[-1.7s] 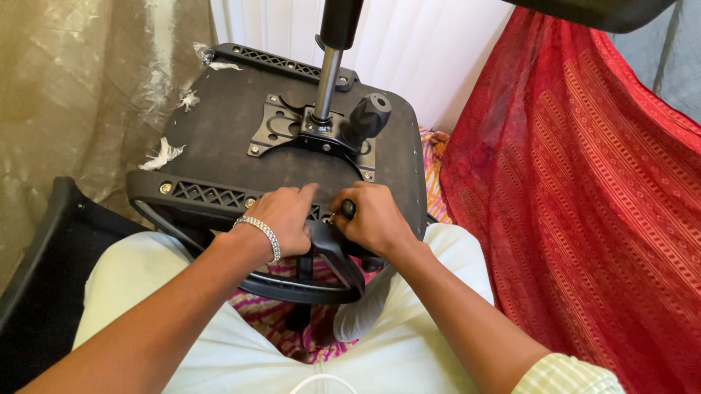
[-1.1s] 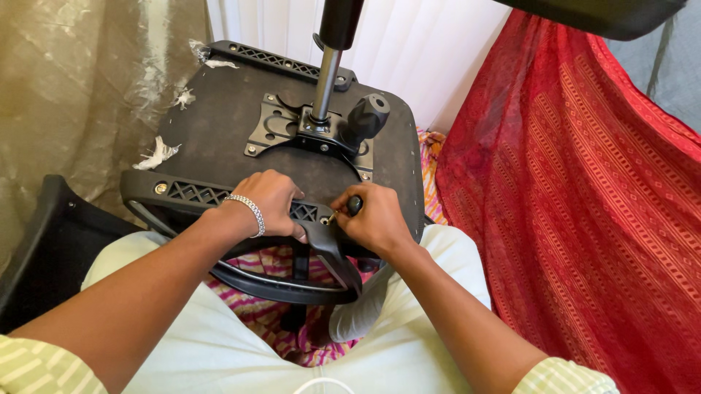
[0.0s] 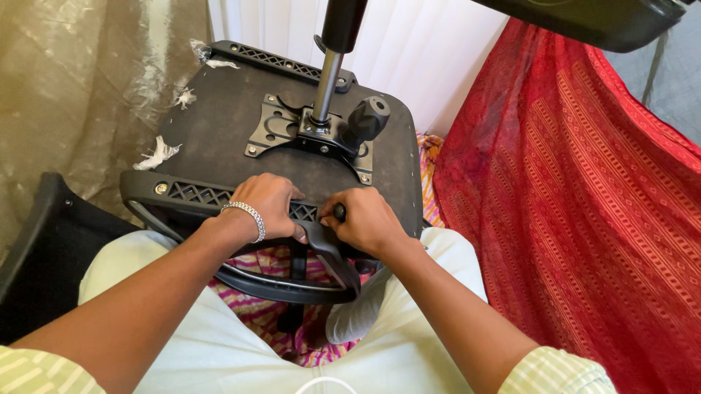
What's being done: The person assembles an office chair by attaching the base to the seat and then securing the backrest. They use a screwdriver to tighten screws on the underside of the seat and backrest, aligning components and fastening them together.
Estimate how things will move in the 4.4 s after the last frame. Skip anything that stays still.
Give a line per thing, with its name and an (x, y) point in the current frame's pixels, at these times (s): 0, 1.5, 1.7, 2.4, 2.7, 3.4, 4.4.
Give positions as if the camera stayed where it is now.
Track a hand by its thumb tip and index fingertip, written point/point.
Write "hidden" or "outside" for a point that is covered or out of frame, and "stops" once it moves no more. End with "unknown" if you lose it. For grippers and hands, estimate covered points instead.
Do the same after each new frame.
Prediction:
black-handled screwdriver: (340, 213) (362, 188) (344, 168) (331, 182) (322, 171) (319, 170) (308, 167)
left hand: (302, 241)/(298, 196) (316, 228)/(321, 215) (320, 220)/(317, 213) (318, 218)/(315, 212) (319, 222)/(317, 213) (320, 216)/(315, 211) (321, 215)/(313, 212)
right hand: (325, 222)/(323, 211) (360, 105)/(367, 149) (357, 78)/(363, 130) (334, 101)/(339, 151) (315, 123)/(302, 127) (318, 161)/(291, 108) (315, 158)/(274, 123)

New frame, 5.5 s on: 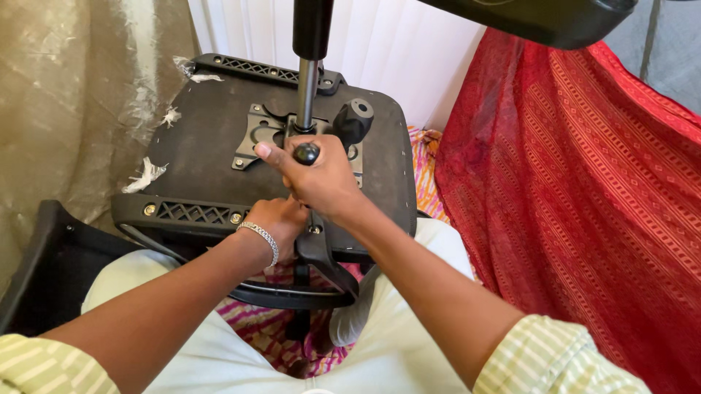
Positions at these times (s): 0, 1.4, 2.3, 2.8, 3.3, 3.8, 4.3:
black-handled screwdriver: (306, 166) (342, 185) (332, 187) (323, 190) stops
left hand: (290, 243)/(295, 220) (285, 236)/(297, 210) (285, 243)/(296, 222) (287, 239)/(301, 208) (288, 237)/(302, 207) (287, 234)/(301, 204) (285, 241)/(298, 213)
right hand: (261, 149)/(296, 181) (340, 155)/(321, 182) (329, 148)/(312, 191) (312, 154)/(289, 174) (339, 141)/(322, 181) (313, 150)/(291, 126) (346, 144)/(319, 194)

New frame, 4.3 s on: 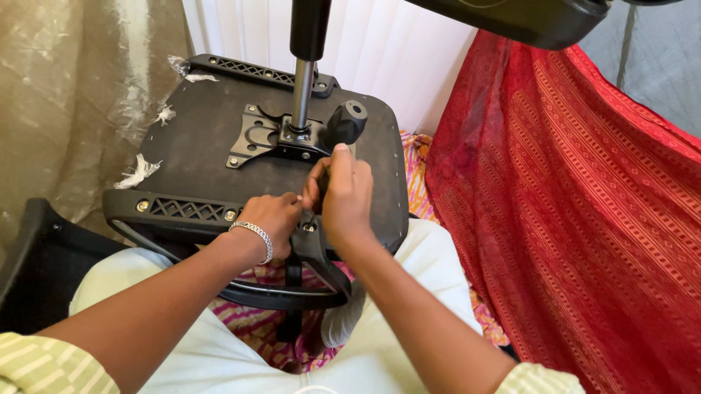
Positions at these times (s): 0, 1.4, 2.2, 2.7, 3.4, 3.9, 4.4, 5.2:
black-handled screwdriver: (322, 190) (321, 185) (319, 183) (317, 185) (316, 181) (315, 185) (308, 210) (336, 219)
left hand: (281, 242)/(294, 213) (283, 238)/(300, 202) (285, 237)/(298, 204) (285, 238)/(299, 202) (284, 238)/(298, 201) (285, 236)/(296, 210) (285, 242)/(292, 218) (279, 178)/(285, 158)
right hand: (342, 144)/(315, 193) (314, 175)/(309, 149) (296, 182)/(312, 139) (307, 186)/(295, 139) (297, 178)/(298, 139) (303, 195)/(303, 144) (287, 207)/(307, 180) (303, 189)/(309, 190)

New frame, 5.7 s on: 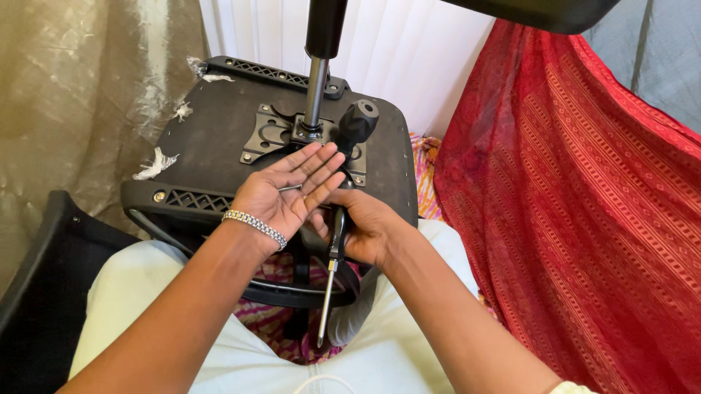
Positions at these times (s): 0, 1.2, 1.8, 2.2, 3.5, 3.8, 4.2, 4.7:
black office chair with wheeled base: (303, 140) (303, 140) (300, 140) (304, 141) (316, 139) stops
black-handled screwdriver: (335, 250) (376, 228) (325, 235) (319, 233) (382, 208) (386, 249) (395, 253) (407, 205)
small metal hex key: (289, 188) (273, 231) hidden hidden hidden hidden hidden hidden
left hand: (302, 173)/(319, 146) (281, 219)/(277, 201) (268, 197)/(255, 231) (261, 197)/(240, 220) (272, 190)/(218, 174) (268, 194)/(216, 193) (248, 174)/(200, 167) (230, 184)/(185, 212)
right hand: (324, 190)/(319, 196) (331, 205)/(342, 204) (299, 251)/(321, 205) (298, 247)/(316, 208) (372, 162)/(377, 145) (377, 205)/(379, 208) (389, 201)/(408, 214) (407, 132)/(410, 141)

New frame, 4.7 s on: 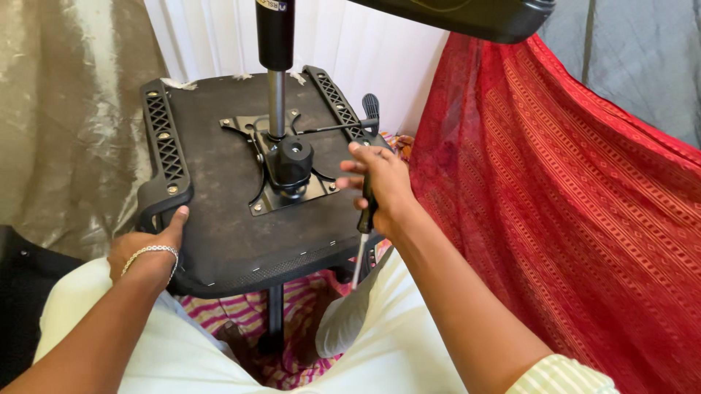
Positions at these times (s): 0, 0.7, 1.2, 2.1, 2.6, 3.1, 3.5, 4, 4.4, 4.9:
black office chair with wheeled base: (278, 156) (275, 162) (275, 162) (275, 162) (251, 143) (254, 145) (253, 140) (252, 142) (231, 139) (234, 169)
black-handled screwdriver: (365, 219) (323, 174) (309, 89) outside outside outside outside outside (310, 91) (305, 150)
left hand: (184, 217)/(140, 251) (221, 135)/(235, 140) (254, 19)/(246, 34) outside outside outside outside outside outside outside
right hand: (354, 147)/(360, 154) (329, 105)/(325, 98) (314, 23)/(318, 24) outside outside outside outside outside (295, 33)/(281, 51) (235, 111)/(253, 105)

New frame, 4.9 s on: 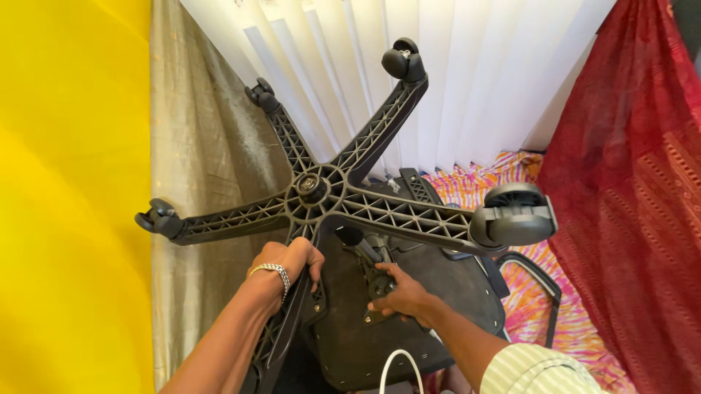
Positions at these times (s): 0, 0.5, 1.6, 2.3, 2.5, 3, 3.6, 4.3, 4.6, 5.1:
black office chair with wheeled base: (365, 257) (380, 259) (407, 257) (455, 267) (465, 267) (480, 268) (486, 260) (462, 254) (457, 254) (437, 255)
black-handled screwdriver: (427, 326) (423, 329) (490, 314) (550, 348) (561, 353) (576, 343) hidden hidden hidden hidden
left hand: (310, 266)/(315, 276) (313, 275)/(316, 282) (294, 276)/(297, 281) (336, 261)/(339, 265) (344, 254)/(347, 256) (351, 246)/(356, 252) (353, 249)/(354, 259) (364, 247)/(361, 254) (413, 281)/(411, 285) (535, 314)/(478, 301)
right hand: (372, 309)/(378, 268) (385, 310)/(381, 278) (435, 280)/(420, 271) (486, 300)/(470, 288) (492, 294)/(483, 295) (509, 292)/(494, 283) (515, 268)/(498, 261) (474, 248)/(487, 251) (465, 243)/(479, 246) (432, 240)/(449, 242)

